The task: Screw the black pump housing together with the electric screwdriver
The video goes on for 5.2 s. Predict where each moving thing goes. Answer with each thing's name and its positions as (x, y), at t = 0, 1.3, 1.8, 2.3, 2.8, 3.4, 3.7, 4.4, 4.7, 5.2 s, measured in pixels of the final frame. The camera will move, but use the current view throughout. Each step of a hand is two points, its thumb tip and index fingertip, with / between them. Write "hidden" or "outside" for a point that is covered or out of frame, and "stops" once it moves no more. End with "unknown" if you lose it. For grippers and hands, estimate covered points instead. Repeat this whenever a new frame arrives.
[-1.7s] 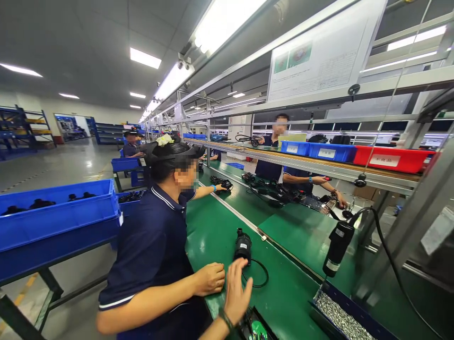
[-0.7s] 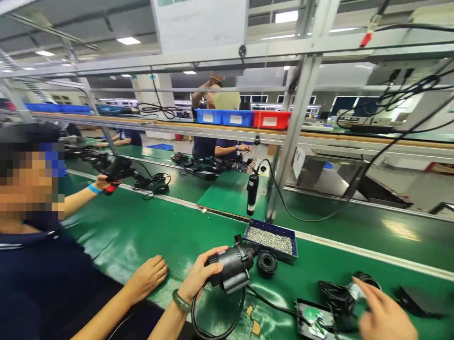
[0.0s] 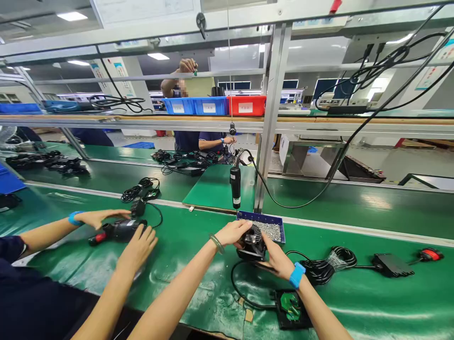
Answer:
left hand: (255, 223)/(253, 232) (188, 258)/(201, 255) (244, 219)/(243, 222) (217, 226)/(220, 234) (231, 233)/(231, 235) (238, 246)/(239, 247) (248, 251)/(247, 254) (232, 241)/(237, 236) (246, 228)/(249, 229) (248, 232)/(249, 235)
right hand: (254, 261)/(253, 230) (268, 236)/(266, 235) (270, 225)/(267, 228) (287, 230)/(286, 230) (267, 247)/(269, 250) (267, 255)/(261, 257) (271, 229)/(270, 236) (273, 236)/(273, 239) (272, 228)/(271, 230) (262, 235)/(259, 236)

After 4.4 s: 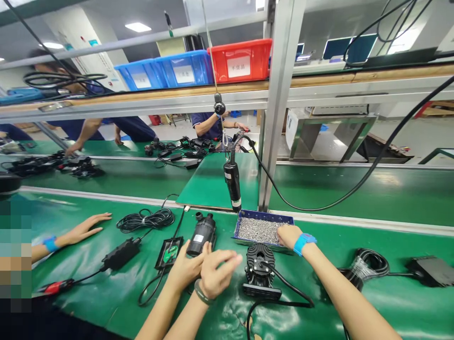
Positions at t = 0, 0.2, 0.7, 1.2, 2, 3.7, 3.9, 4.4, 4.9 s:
black pump housing: (260, 271) (260, 271) (260, 271) (260, 271) (260, 271) hidden (260, 261) (248, 334) (248, 313)
black electric screwdriver: (233, 185) (233, 185) (233, 185) (233, 185) (233, 185) (232, 188) (258, 183) (316, 280) outside
left hand: (232, 257)/(239, 251) (250, 231)/(253, 232) (253, 234)/(254, 236) (247, 231)/(247, 233) (248, 246)/(252, 250) unknown
right hand: (282, 237)/(282, 239) (281, 228)/(279, 230) (271, 247)/(266, 247) (270, 247)/(270, 248) (270, 247)/(269, 252) (228, 194)/(232, 178) (252, 182)/(254, 172) (364, 210)/(306, 221) (305, 256)/(272, 287)

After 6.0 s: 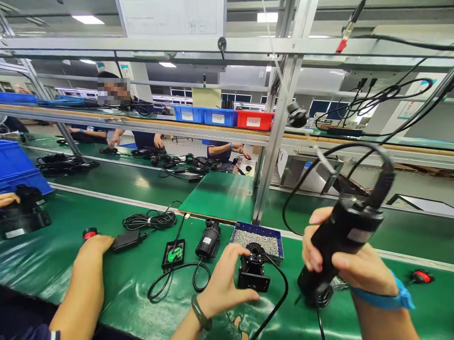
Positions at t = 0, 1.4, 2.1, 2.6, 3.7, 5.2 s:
black pump housing: (253, 267) (255, 268) (255, 271) (255, 273) (261, 276) (264, 276)
black electric screwdriver: (336, 246) (290, 212) (292, 221) (299, 221) (261, 217) (261, 205)
left hand: (266, 302)/(253, 257) (260, 291)/(258, 258) (260, 294)/(258, 261) (260, 296)/(258, 261) (268, 302)/(264, 263) (271, 286)/(265, 261)
right hand: (328, 257)/(308, 221) (280, 212)/(271, 208) (271, 225)/(271, 225) (284, 224)/(280, 217) (244, 220)/(250, 221) (246, 207)/(251, 207)

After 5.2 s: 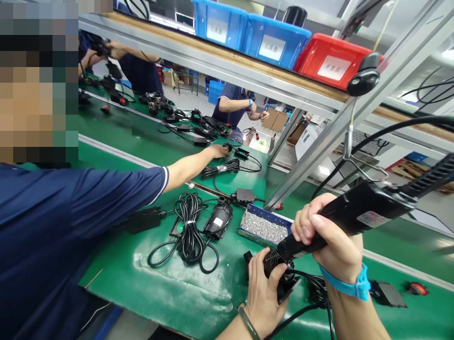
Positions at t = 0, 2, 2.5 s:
black pump housing: (278, 275) (263, 269) (275, 268)
black electric screwdriver: (339, 219) (375, 238) (371, 214)
left hand: (283, 285)/(285, 263) (274, 284)/(272, 248) (268, 281)/(277, 242)
right hand: (310, 216)/(312, 216) (366, 263)/(367, 259) (371, 202)/(352, 198)

